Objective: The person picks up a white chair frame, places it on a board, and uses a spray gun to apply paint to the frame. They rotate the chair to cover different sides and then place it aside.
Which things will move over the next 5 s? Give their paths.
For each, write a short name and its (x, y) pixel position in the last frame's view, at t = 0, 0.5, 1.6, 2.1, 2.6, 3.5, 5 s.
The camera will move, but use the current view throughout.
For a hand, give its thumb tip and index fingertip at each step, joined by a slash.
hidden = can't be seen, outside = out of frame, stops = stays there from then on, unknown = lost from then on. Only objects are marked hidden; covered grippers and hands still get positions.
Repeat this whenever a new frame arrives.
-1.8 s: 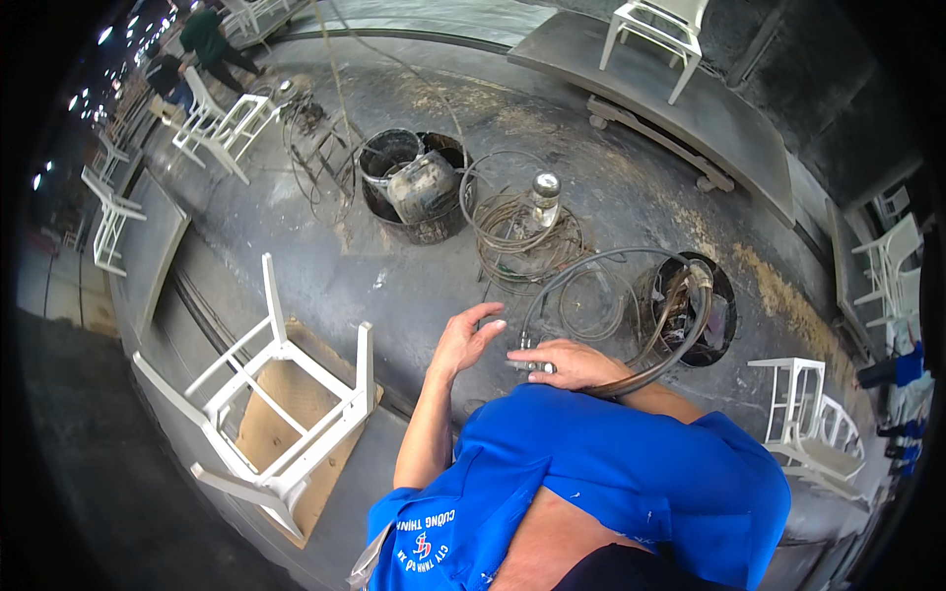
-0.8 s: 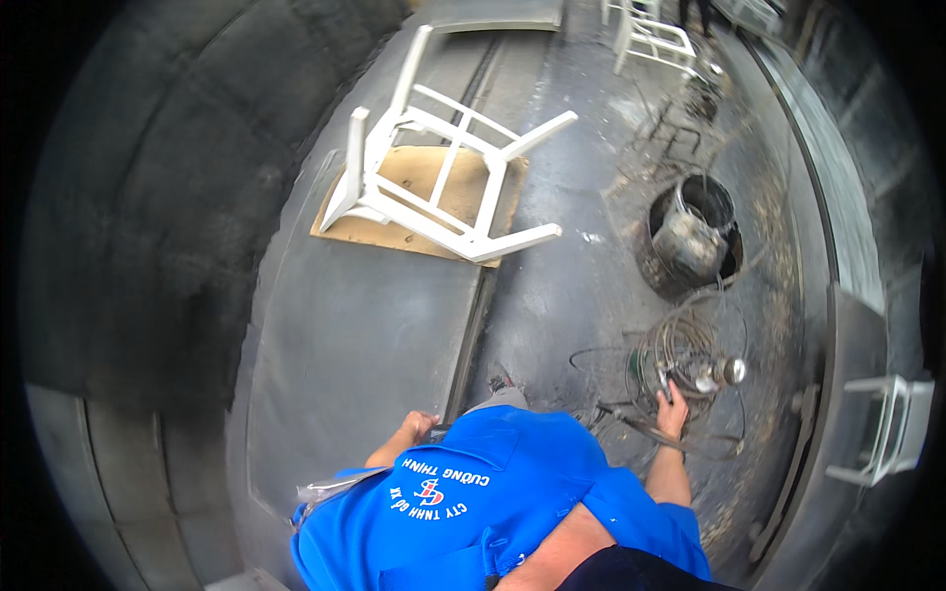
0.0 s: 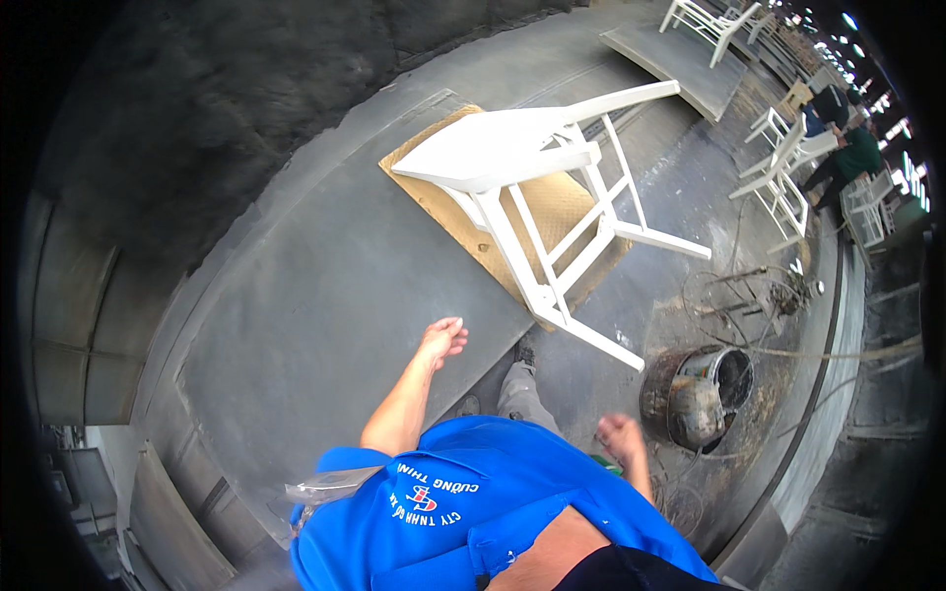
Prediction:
white wooden chair: (525, 199) (525, 199) (531, 150) (384, 116) (328, 197) (792, 121) (792, 121)
left hand: (460, 319)/(459, 320) (430, 193)/(431, 209) (413, 107)/(415, 126) (286, 2)/(239, 29) (350, 281)/(309, 272) (475, 337)/(466, 340) (662, 377)/(656, 375)
right hand: (596, 423)/(601, 421) (579, 182)/(582, 123) (692, 55)/(679, 35) (574, 245)/(565, 219) (499, 335)/(492, 324) (638, 392)/(641, 389) (543, 449)/(530, 454)

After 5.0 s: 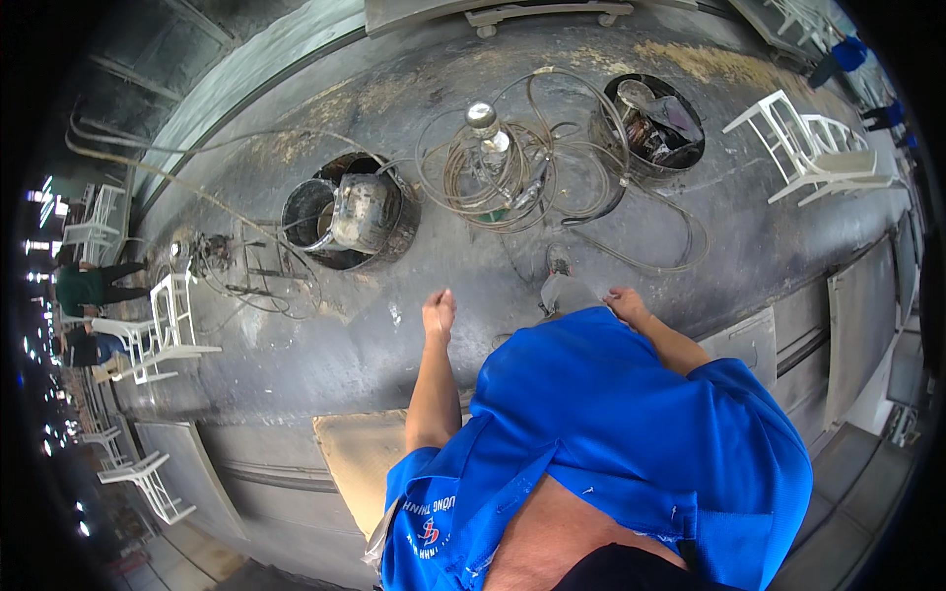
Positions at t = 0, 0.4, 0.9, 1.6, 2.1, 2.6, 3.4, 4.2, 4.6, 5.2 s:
metal spray gun with hose: (526, 195) (526, 195) (528, 200) (465, 123) (423, 175) outside (452, 79) (463, 85) (460, 92) (462, 95)
left hand: (450, 293)/(451, 295) (527, 226)/(511, 214) (516, 223)/(508, 214) (442, 169)/(437, 139) (413, 183)/(402, 172) (380, 120)/(367, 111) (471, 151)/(480, 154) (483, 157)/(491, 163) (489, 163)/(493, 169) (491, 168)/(495, 173)
right hand: (601, 297)/(609, 291) (621, 207)/(637, 208) (610, 196)/(607, 192) (514, 142)/(478, 105) (439, 194)/(410, 178) outside (467, 70)/(439, 77) (483, 73)/(453, 84) (478, 80)/(450, 91) (484, 84)/(457, 94)

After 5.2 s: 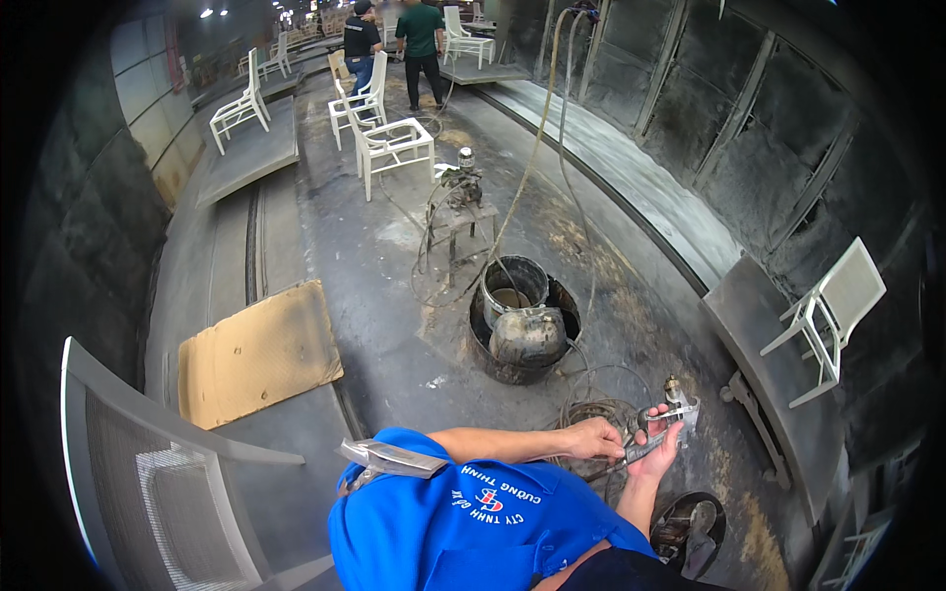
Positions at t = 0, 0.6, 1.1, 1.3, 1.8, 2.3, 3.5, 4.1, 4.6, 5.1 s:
metal spray gun with hose: (673, 415) (671, 418) (668, 419) (666, 417) (668, 415) (666, 416) (638, 404) (642, 417) (651, 426) (652, 426)
right hand: (683, 424)/(669, 406) (681, 427)/(664, 410) (676, 427)/(663, 410) (676, 425)/(661, 409) (674, 423)/(662, 407) (675, 424)/(660, 408) (641, 412)/(644, 398) (660, 427)/(653, 428) (671, 439)/(660, 442) (669, 441)/(655, 448)

